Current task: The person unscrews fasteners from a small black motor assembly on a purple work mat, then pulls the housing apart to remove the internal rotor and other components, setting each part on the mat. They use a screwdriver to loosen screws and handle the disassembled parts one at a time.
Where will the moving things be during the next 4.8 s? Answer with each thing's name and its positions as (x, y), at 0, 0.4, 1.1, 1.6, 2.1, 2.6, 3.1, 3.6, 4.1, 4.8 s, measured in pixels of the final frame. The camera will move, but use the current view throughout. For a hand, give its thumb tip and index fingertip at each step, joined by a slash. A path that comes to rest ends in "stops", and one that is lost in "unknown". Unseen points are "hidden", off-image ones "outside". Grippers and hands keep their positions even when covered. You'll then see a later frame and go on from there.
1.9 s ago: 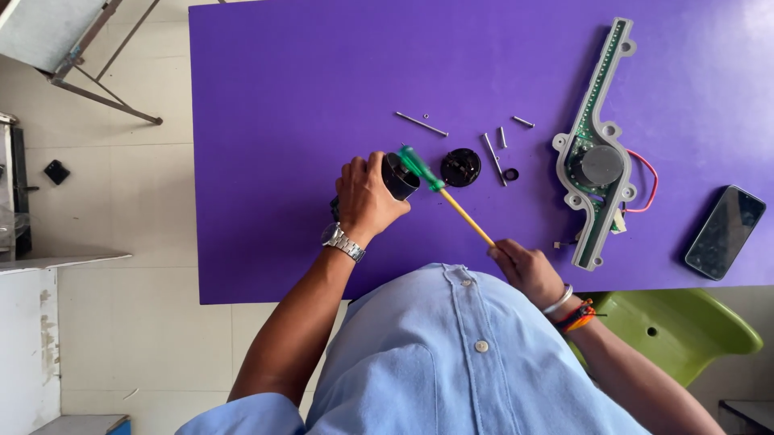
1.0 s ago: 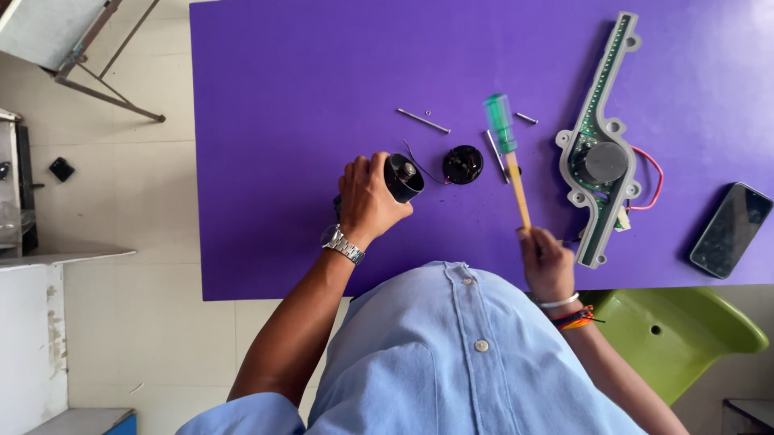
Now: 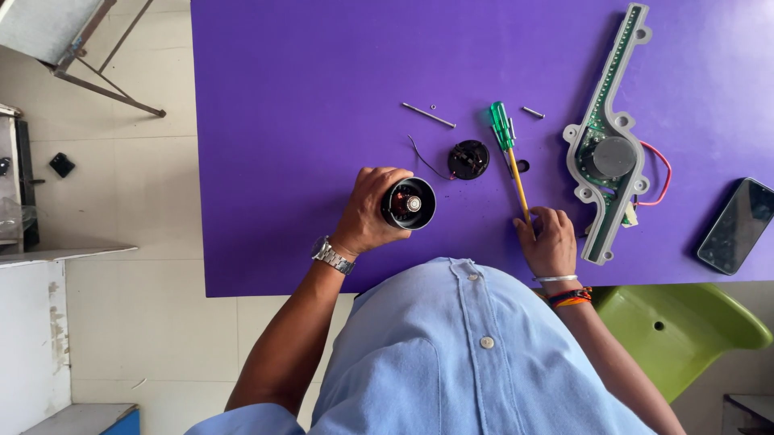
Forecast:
green-handled screwdriver with yellow shaft: (514, 167) (489, 168) stops
black cylindrical motor casing with white label: (408, 203) (404, 192) (382, 194) (370, 168) (363, 178) (359, 163) (373, 157) (369, 156) (379, 145) (335, 128)
black pump head with copper-wound rotor: (412, 203) (408, 193) (396, 184) (426, 227) (440, 237) (449, 208) (455, 204) (458, 211) (467, 209) (500, 200)
left hand: (414, 224)/(410, 175) (418, 213)/(397, 158) (431, 201)/(379, 137) (424, 184)/(406, 114) (372, 185)/(410, 125) (378, 172)/(392, 125) (383, 156)/(395, 130) (382, 147)/(392, 126) (381, 134)/(395, 115) (299, 103)/(353, 94)
right hand: (517, 221)/(533, 212) (513, 224)/(528, 208) (515, 224)/(528, 210) (517, 221)/(531, 207) (524, 214)/(542, 191) (437, 248)/(462, 161) (430, 242)/(462, 156) (439, 240)/(472, 165) (453, 246)/(480, 172) (514, 237)/(528, 179)

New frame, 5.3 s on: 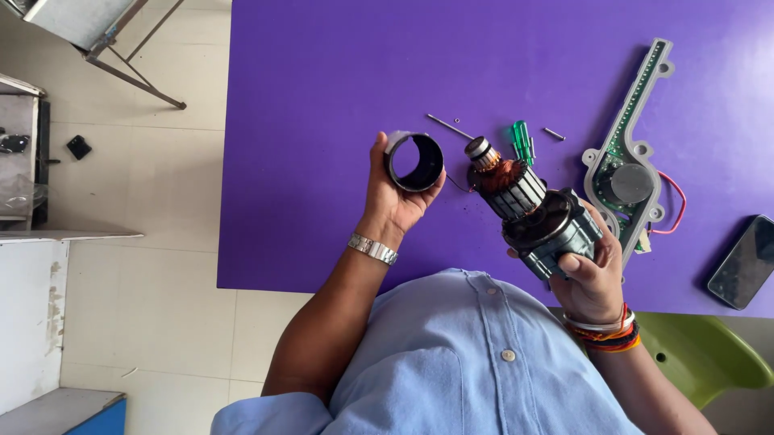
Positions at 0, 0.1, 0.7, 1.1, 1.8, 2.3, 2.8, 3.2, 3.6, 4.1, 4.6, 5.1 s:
black cylindrical motor casing with white label: (414, 161) (418, 168) (437, 180) (430, 174) (421, 170) (421, 170) hidden hidden hidden hidden hidden hidden
black pump head with copper-wound rotor: (538, 220) (541, 221) (556, 231) (542, 212) (498, 189) (463, 172) (434, 157) (431, 152) stops
left hand: (378, 135)/(422, 142) (384, 144)/(425, 154) (408, 158)/(443, 172) (397, 159)/(438, 183) (414, 188)/(415, 176) (464, 207)/(455, 167) (429, 201)/(416, 125) (424, 196)/(413, 127) (419, 195)/(413, 125) (406, 193)/(409, 122) (407, 196)/(416, 126) (416, 194)/(415, 124)
right hand: (566, 257)/(557, 197) (572, 261)/(555, 198) (591, 273)/(561, 204) (570, 253)/(556, 191) (519, 215)/(506, 176) (491, 197)/(468, 160) (441, 195)/(449, 130) (439, 194)/(449, 133) (436, 192)/(447, 131) (426, 187)/(440, 135) (430, 196)/(440, 150) (430, 189)/(441, 133)

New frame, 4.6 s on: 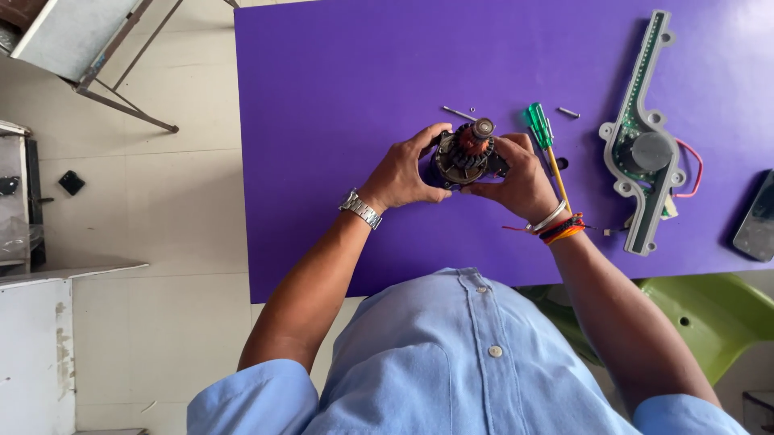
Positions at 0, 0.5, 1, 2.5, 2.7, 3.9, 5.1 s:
black pump head with copper-wound rotor: (464, 155) (462, 151) (465, 148) (463, 155) (464, 151) (452, 123) (463, 117)
left hand: (447, 196)/(451, 127) (456, 193)/(449, 125) (454, 188)/(451, 118) (452, 182)/(457, 116) (458, 182)/(458, 114) (457, 153)/(440, 87) (469, 154)/(437, 92)
right hand: (468, 194)/(475, 148) (468, 187)/(475, 131) (474, 185)/(481, 126) (464, 177)/(478, 135) (466, 177)/(480, 133) (486, 234)/(506, 199) (504, 123)/(502, 101)

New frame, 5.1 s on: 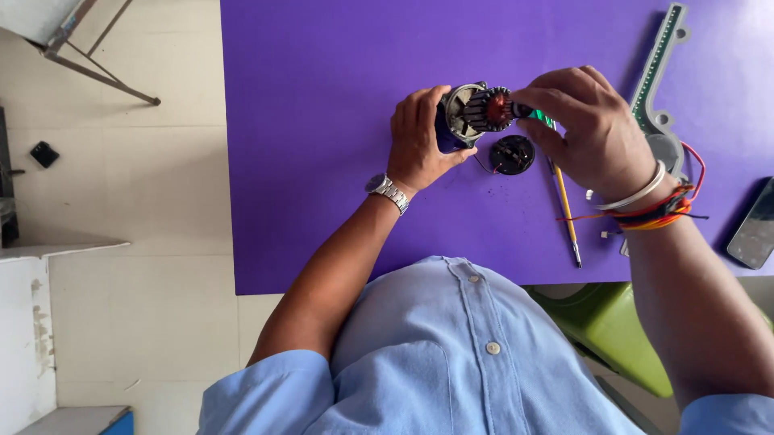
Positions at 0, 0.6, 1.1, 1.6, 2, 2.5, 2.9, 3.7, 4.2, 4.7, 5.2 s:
right hand: (519, 123)/(520, 100) (549, 115)/(543, 91) (518, 121)/(525, 96) (543, 97)/(551, 93) (569, 113)/(549, 101) (556, 118)/(545, 101) (536, 133)/(521, 100) (540, 129)/(541, 96) (521, 125)/(529, 102) (511, 124)/(534, 107) (517, 118)/(551, 117)

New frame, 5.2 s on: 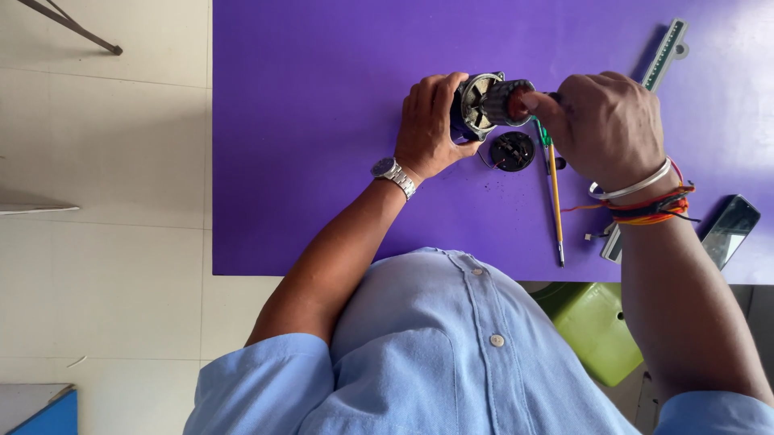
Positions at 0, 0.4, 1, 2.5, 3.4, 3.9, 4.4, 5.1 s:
green-handled screwdriver with yellow shaft: (554, 172) (554, 172) (554, 172) (554, 172) (554, 172) (554, 172) (554, 172) (541, 136)
black pump head with copper-wound rotor: (483, 105) (485, 103) (485, 103) (475, 99) (497, 104) (493, 126) (479, 126) (473, 140)
left hand: (477, 140)/(464, 74) (478, 139)/(466, 72) (480, 136)/(466, 72) (466, 124)/(487, 55) (489, 120)/(511, 104) (445, 106)/(523, 140) (472, 133)/(497, 128) (473, 169)/(469, 147)
right hand: (536, 109)/(569, 112) (552, 109)/(582, 112) (539, 115)/(546, 88) (498, 128)/(516, 104) (491, 172)/(549, 109) (486, 166)/(534, 111) (504, 190)/(550, 139) (539, 149)/(549, 144)

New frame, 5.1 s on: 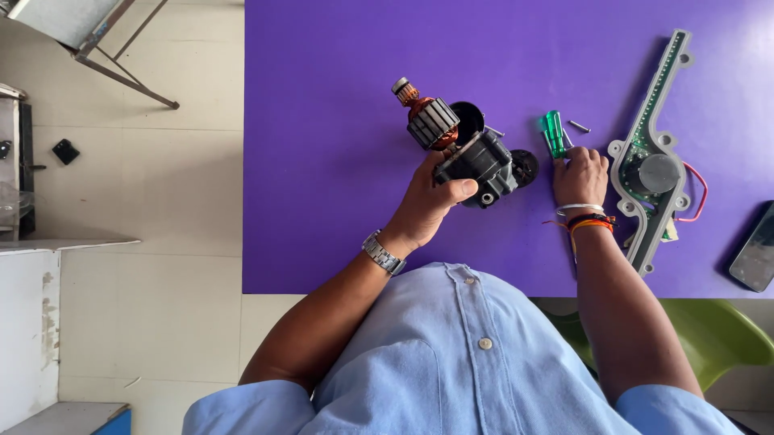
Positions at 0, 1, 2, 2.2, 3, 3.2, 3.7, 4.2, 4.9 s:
green-handled screwdriver with yellow shaft: (559, 147) (622, 204) (680, 197) (685, 195) (505, 182) (486, 227) (476, 240) (475, 180) (481, 179)
black pump head with copper-wound rotor: (469, 160) (464, 132) (457, 142) (458, 141) (452, 141) (454, 144) (451, 149) (428, 141) (440, 144)
left hand: (468, 187)/(469, 166) (418, 108)/(491, 145) (417, 112)/(475, 161) (418, 113)/(477, 165) (409, 113)/(470, 166) (411, 117)/(472, 169) (406, 127)/(472, 171) (376, 110)/(460, 172) (400, 120)/(464, 168)
right hand: (559, 160)/(569, 155) (607, 201)/(640, 184) (732, 232)/(735, 226) (750, 236)/(742, 229) (468, 170)/(483, 141) (444, 171)/(461, 139) (443, 166)/(471, 120) (440, 169)/(472, 125) (439, 169)/(473, 127)

